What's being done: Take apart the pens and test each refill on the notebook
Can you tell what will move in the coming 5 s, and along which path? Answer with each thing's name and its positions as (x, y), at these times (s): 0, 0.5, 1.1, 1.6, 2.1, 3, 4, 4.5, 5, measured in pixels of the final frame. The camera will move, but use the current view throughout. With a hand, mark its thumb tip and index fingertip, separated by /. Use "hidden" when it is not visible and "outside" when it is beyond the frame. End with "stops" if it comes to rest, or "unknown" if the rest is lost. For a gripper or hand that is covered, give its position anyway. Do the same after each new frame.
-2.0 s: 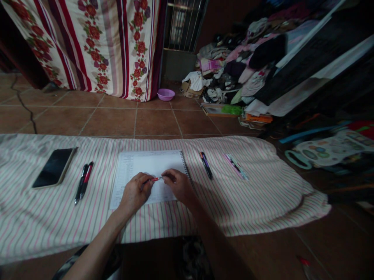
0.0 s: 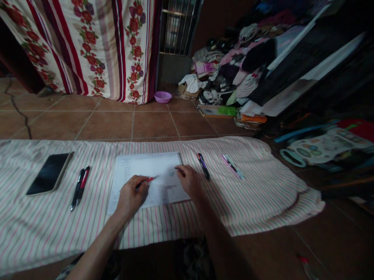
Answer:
small silver pen tip: (172, 173) (171, 172) (164, 175) (163, 177) (162, 177) (159, 179) hidden hidden hidden
right hand: (179, 172)/(175, 169) (173, 175)/(170, 173) (165, 176)/(161, 174) (165, 178)/(160, 175) (164, 178)/(159, 176) (160, 180)/(156, 178) (161, 181)/(158, 182) (160, 182)/(158, 183) (160, 181)/(157, 175)

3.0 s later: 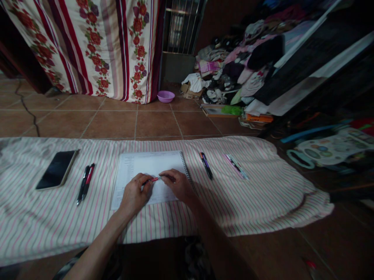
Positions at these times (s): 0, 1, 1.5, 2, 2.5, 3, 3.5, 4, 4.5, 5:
blue pen with red grip: (151, 180) (152, 182) (152, 182) (150, 180) (151, 181) (151, 181) (150, 181) (152, 181) (136, 230) hidden
small silver pen tip: (161, 177) hidden hidden hidden hidden (162, 179) (162, 179) (160, 209) outside hidden
left hand: (151, 181)/(155, 180) (153, 183)/(156, 182) (152, 183)/(156, 182) (151, 182)/(155, 180) (152, 183)/(156, 182) (151, 182)/(155, 181) (151, 182)/(155, 181) (152, 181)/(152, 175) (157, 264)/(163, 239) unknown
right hand: (163, 178)/(159, 176) (164, 179)/(161, 179) (163, 180)/(160, 181) (163, 179)/(160, 173) (163, 178)/(162, 182) (163, 180)/(159, 177) (159, 184)/(159, 173) (161, 179)/(160, 178) (155, 226)/(158, 214) unknown

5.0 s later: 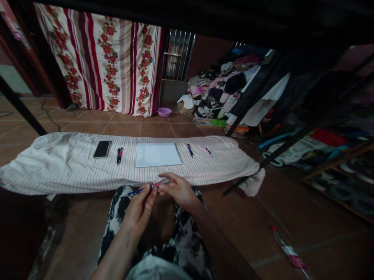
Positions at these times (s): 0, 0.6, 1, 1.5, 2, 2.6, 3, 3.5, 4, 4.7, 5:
blue pen with red grip: (150, 187) (141, 207) (133, 215) (133, 210) (141, 204) (146, 200) (148, 203) (148, 205) (145, 206) stops
small silver pen tip: (165, 182) hidden hidden hidden hidden hidden hidden (170, 201) (165, 200) stops
left hand: (149, 187)/(148, 185) (144, 202)/(145, 203) (141, 209)/(142, 212) (142, 204)/(144, 205) (154, 198)/(150, 199) (159, 196)/(154, 196) (160, 200)/(156, 198) (156, 202)/(153, 200) (152, 203)/(150, 202) stops
right hand: (159, 186)/(158, 179) (160, 202)/(160, 196) (157, 208)/(156, 204) (159, 203)/(157, 200) (163, 202)/(161, 198) (170, 200)/(164, 198) (169, 199)/(166, 195) (167, 203)/(164, 200) (165, 201)/(160, 198) (163, 202)/(159, 198) (163, 203)/(163, 200)

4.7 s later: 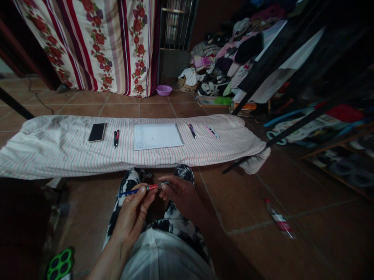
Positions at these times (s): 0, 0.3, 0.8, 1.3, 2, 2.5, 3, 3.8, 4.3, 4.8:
right hand: (162, 186)/(157, 182) (162, 188)/(161, 184) (161, 189)/(160, 184) (163, 188)/(163, 185) (163, 188)/(162, 186) (162, 192)/(160, 190) (164, 189)/(164, 198) (162, 193)/(160, 190) stops

